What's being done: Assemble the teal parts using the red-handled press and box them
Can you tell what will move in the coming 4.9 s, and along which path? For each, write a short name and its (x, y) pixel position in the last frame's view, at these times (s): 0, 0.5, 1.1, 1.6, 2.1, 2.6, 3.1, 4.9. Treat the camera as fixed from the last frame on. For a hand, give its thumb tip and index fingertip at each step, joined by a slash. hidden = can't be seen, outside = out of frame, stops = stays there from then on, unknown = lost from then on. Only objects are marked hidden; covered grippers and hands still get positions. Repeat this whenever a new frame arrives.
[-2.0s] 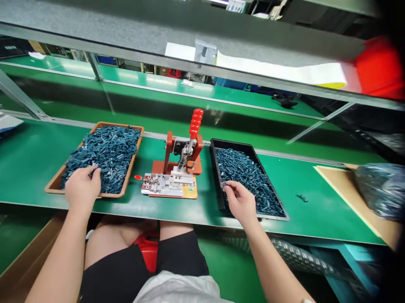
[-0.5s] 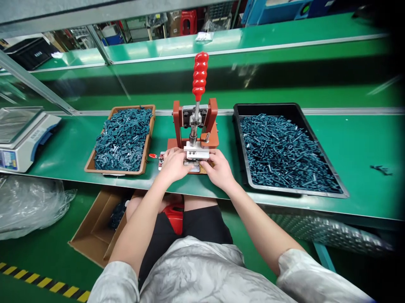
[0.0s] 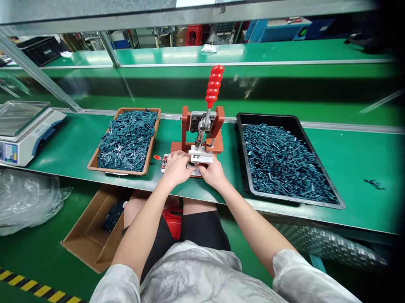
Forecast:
left hand: (194, 168)/(193, 161) (177, 156)/(177, 152) (185, 150)/(182, 137) (205, 99)/(197, 71) (228, 118)/(235, 107) (187, 142)/(185, 122) (160, 148)/(170, 148) (127, 156)/(131, 155)

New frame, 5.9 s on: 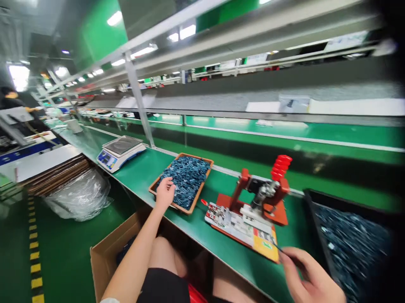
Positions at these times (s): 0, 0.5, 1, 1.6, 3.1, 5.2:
flat teal plastic part: (172, 182) (223, 216) hidden hidden hidden hidden
thin teal plastic pin: (277, 248) (269, 237) (263, 234) hidden hidden hidden
left hand: (172, 185)/(172, 179) (222, 215)/(223, 216) (236, 219)/(237, 221) (239, 230)/(241, 223) (217, 217)/(215, 207) unknown
right hand: (274, 252)/(276, 250) (276, 238)/(269, 238) (266, 238)/(262, 237) (250, 226)/(245, 220) (249, 227)/(242, 222) unknown

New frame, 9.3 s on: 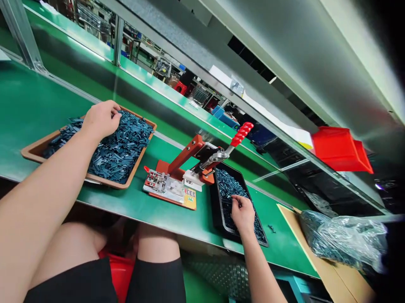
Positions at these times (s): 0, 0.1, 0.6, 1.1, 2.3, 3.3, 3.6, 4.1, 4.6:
flat teal plastic part: hidden hidden hidden hidden (102, 104) (111, 100) (118, 105) stops
left hand: (119, 115)/(120, 111) (117, 112)/(118, 107) (113, 109)/(118, 109) (112, 111)/(115, 107) (107, 104)/(106, 98) (109, 104)/(113, 104) (114, 107)/(115, 106) (112, 102)/(108, 101) (120, 104)/(110, 108)
right hand: (235, 198)/(231, 197) (235, 197)/(232, 197) (231, 194)/(231, 199) (231, 195)/(230, 199) (226, 199)/(226, 197) (234, 197)/(232, 197) (232, 195)/(231, 195) (229, 195)/(229, 197) (228, 195)/(231, 202)

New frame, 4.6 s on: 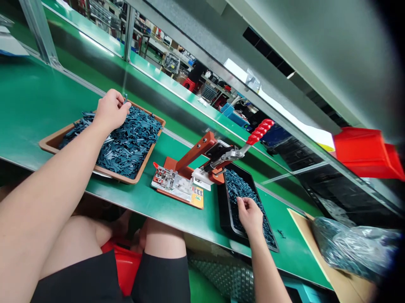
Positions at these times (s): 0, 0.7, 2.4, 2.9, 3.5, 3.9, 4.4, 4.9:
flat teal plastic part: (125, 100) (124, 104) (122, 107) (139, 129) (170, 169) hidden hidden hidden
thin teal plastic pin: (240, 199) (240, 199) hidden hidden (197, 215) (202, 197) (199, 193) hidden
left hand: (130, 99)/(120, 102) (125, 106)/(123, 109) (125, 106)/(128, 107) (121, 107)/(129, 106) (166, 165)/(169, 165) (182, 182)/(181, 184) (181, 181)/(180, 182) (182, 188)/(184, 186)

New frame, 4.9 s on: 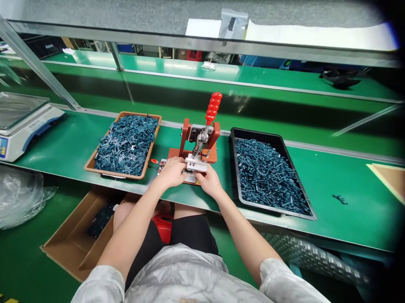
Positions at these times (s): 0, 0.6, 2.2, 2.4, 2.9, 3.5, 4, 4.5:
left hand: (186, 174)/(188, 172) (186, 175)/(189, 172) (223, 151)/(232, 139) (223, 104)/(228, 91) (176, 165)/(177, 158) (169, 182)/(158, 171) (122, 206)/(127, 205) (122, 174)/(121, 173)

